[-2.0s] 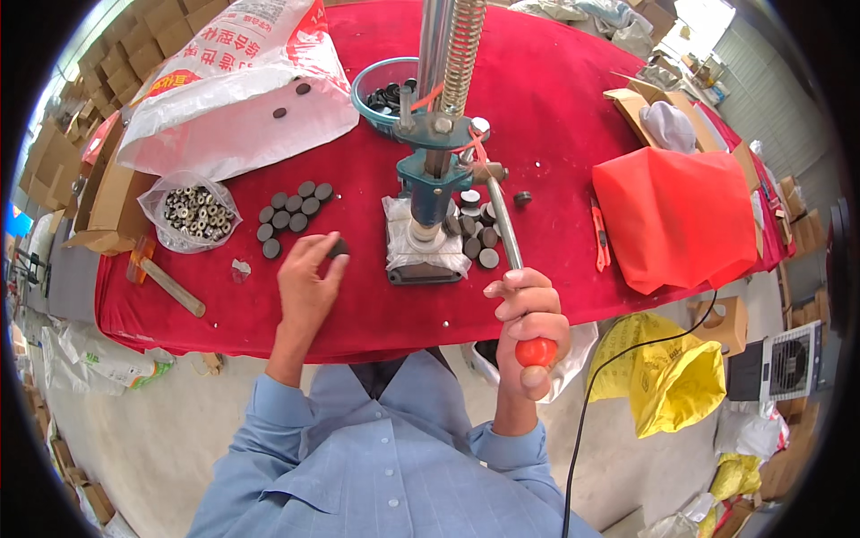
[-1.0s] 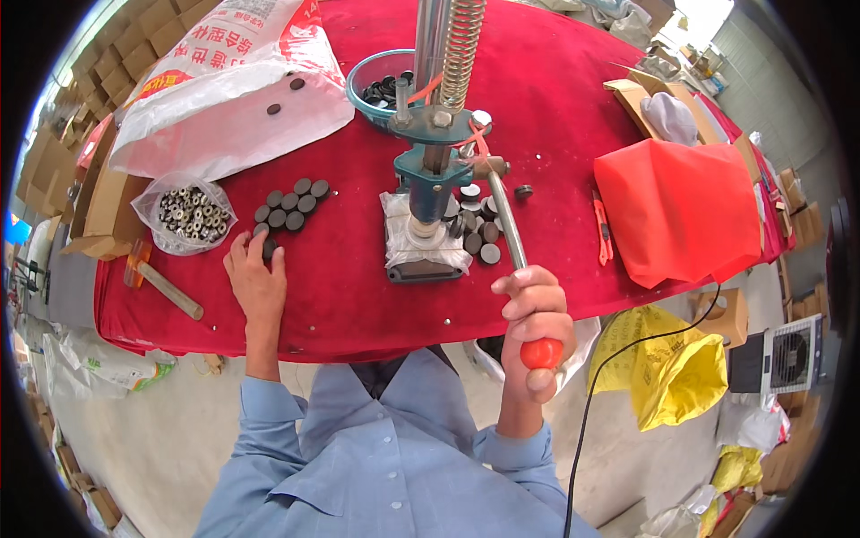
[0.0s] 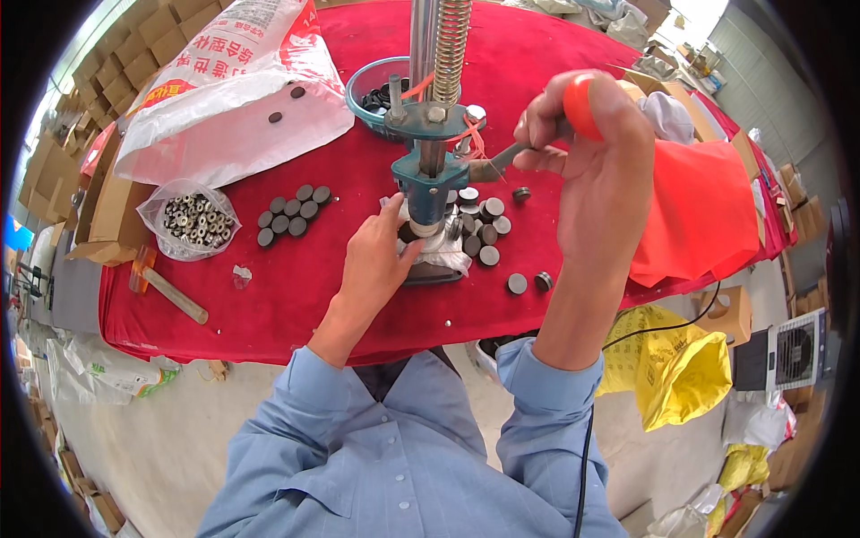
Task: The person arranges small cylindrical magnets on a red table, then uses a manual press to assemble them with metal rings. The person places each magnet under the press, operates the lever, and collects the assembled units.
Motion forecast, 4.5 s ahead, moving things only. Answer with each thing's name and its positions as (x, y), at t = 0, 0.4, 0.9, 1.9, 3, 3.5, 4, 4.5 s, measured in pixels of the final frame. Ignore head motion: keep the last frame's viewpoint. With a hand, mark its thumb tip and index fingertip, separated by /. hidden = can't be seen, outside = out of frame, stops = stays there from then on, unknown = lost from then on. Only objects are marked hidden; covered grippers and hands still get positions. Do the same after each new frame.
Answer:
press lever with red knob: (537, 139) (547, 188) (520, 274) (534, 161) (546, 194) (535, 227) (527, 226) (535, 202)
dark round magnet: (297, 226) (297, 226) (300, 232) (407, 236) (423, 239) hidden hidden hidden
dark round magnet: (309, 210) (309, 210) (309, 210) (309, 210) (397, 243) (419, 237) stops
left hand: (418, 245)/(399, 197) (402, 240)/(384, 205) (308, 238)/(302, 218) (425, 247)/(406, 200) (400, 258)/(390, 214) (398, 241)/(389, 203) (335, 215)/(333, 197) (396, 248)/(401, 229)
right hand: (601, 71)/(540, 104) (617, 212)/(549, 192) (538, 382)/(508, 323) (609, 131)/(544, 147) (599, 239)/(542, 217) (590, 314)/(533, 258) (579, 328)/(531, 266) (611, 269)/(541, 220)

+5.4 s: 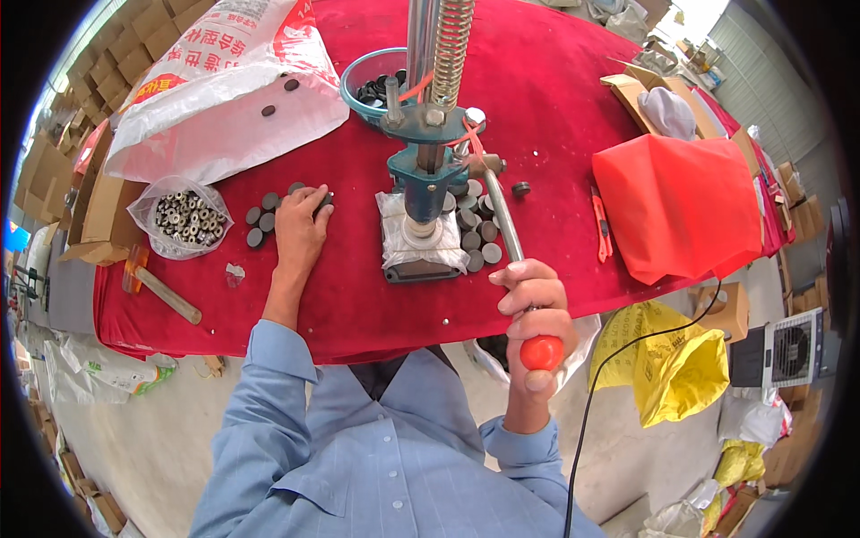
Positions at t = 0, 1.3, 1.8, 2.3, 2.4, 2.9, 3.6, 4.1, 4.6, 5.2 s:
press lever with red knob: (521, 273) (526, 256) (532, 251) (547, 165) (544, 165) (523, 271) (537, 240) (545, 182) (523, 263) (536, 232)
dark round magnet: (324, 200) (420, 234) (420, 234) hidden hidden hidden hidden hidden hidden hidden
dark round magnet: (297, 188) (298, 191) (363, 225) (409, 230) (410, 231) (420, 232) (420, 232) hidden hidden hidden
dark round magnet: (287, 205) (287, 205) (287, 205) (287, 205) (287, 205) (291, 223) (390, 238) (411, 234) (420, 234) (420, 234)
dark round magnet: (255, 238) (255, 238) (255, 238) (255, 238) (255, 238) (255, 238) (255, 238) (255, 238) (254, 239) (377, 234)
left hand: (327, 209)/(323, 187) (300, 208)/(295, 184) (369, 237)/(356, 200) (420, 242)/(404, 198) (426, 240)/(410, 195) (304, 230)/(303, 211) (396, 245)/(380, 204) (429, 239)/(407, 196) (258, 246)/(248, 226) (386, 243)/(368, 204)
right hand: (541, 388)/(510, 328) (552, 375)/(518, 316) (569, 365)/(526, 301) (637, 161)/(556, 163) (638, 174)/(554, 170) (543, 386)/(510, 326) (574, 348)/(533, 287) (630, 227)/(550, 200) (543, 381)/(513, 320) (589, 337)/(536, 276)

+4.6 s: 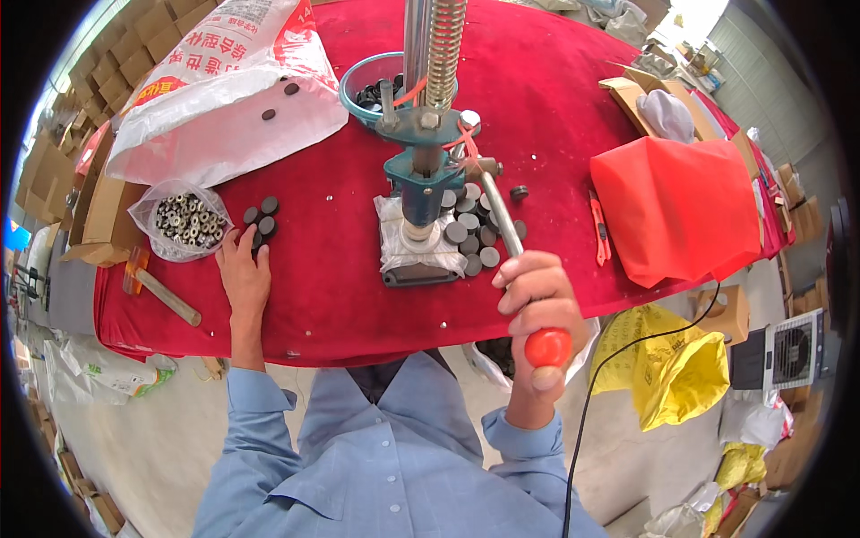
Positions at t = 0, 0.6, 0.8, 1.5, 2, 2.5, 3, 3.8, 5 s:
press lever with red knob: (521, 266) (534, 235) (546, 174) (526, 252) (537, 229) (537, 224) (522, 267) (544, 167) (545, 185)
dark round magnet: (254, 239) (375, 236) (409, 232) (419, 236) (419, 236) hidden hidden hidden hidden
dark round magnet: (266, 225) (266, 225) (266, 225) (269, 229) (370, 237) (410, 237) (424, 235) hidden hidden
dark round magnet: (269, 204) (269, 204) (269, 204) (269, 204) (269, 204) (269, 204) (271, 203) (409, 234) (420, 236)
dark round magnet: (251, 215) (251, 215) (251, 215) (251, 215) (251, 215) (251, 215) (251, 215) (251, 215) (391, 241)
left hand: (258, 247)/(248, 226) (386, 245)/(368, 206) (426, 244)/(404, 199) (273, 230)/(266, 210) (379, 249)/(359, 210) (428, 242)/(406, 201) (279, 210)/(272, 189) (431, 245)/(404, 192) (405, 249)/(381, 200)
right hand: (541, 385)/(511, 324) (587, 341)/(535, 279) (628, 196)/(554, 187) (552, 376)/(516, 311) (593, 329)/(537, 269) (600, 327)/(537, 264) (538, 388)/(508, 328) (638, 177)/(554, 181) (637, 232)/(553, 211)

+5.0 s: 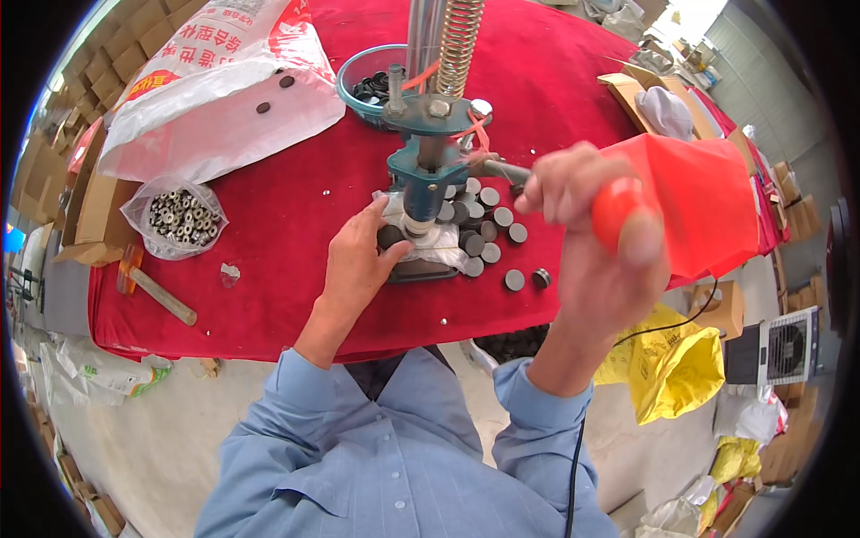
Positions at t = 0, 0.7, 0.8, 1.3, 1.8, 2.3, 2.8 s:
press lever with red knob: (554, 184) (554, 165) (554, 164) (554, 187) (529, 254) (520, 272) (535, 253)
dark round magnet: (390, 238) (400, 226) (401, 226) (413, 234) stops
left hand: (402, 245)/(378, 196) (428, 237)/(395, 190) (431, 237)/(397, 190) (431, 246)/(395, 190) (410, 245)/(386, 194) (410, 244)/(388, 194) (422, 239)/(394, 190)
right hand: (646, 233)/(559, 210) (639, 155)/(567, 176) (640, 156)/(567, 176) (647, 234)/(562, 210) (555, 377)/(523, 318) (536, 386)/(506, 336) (557, 363)/(526, 303)

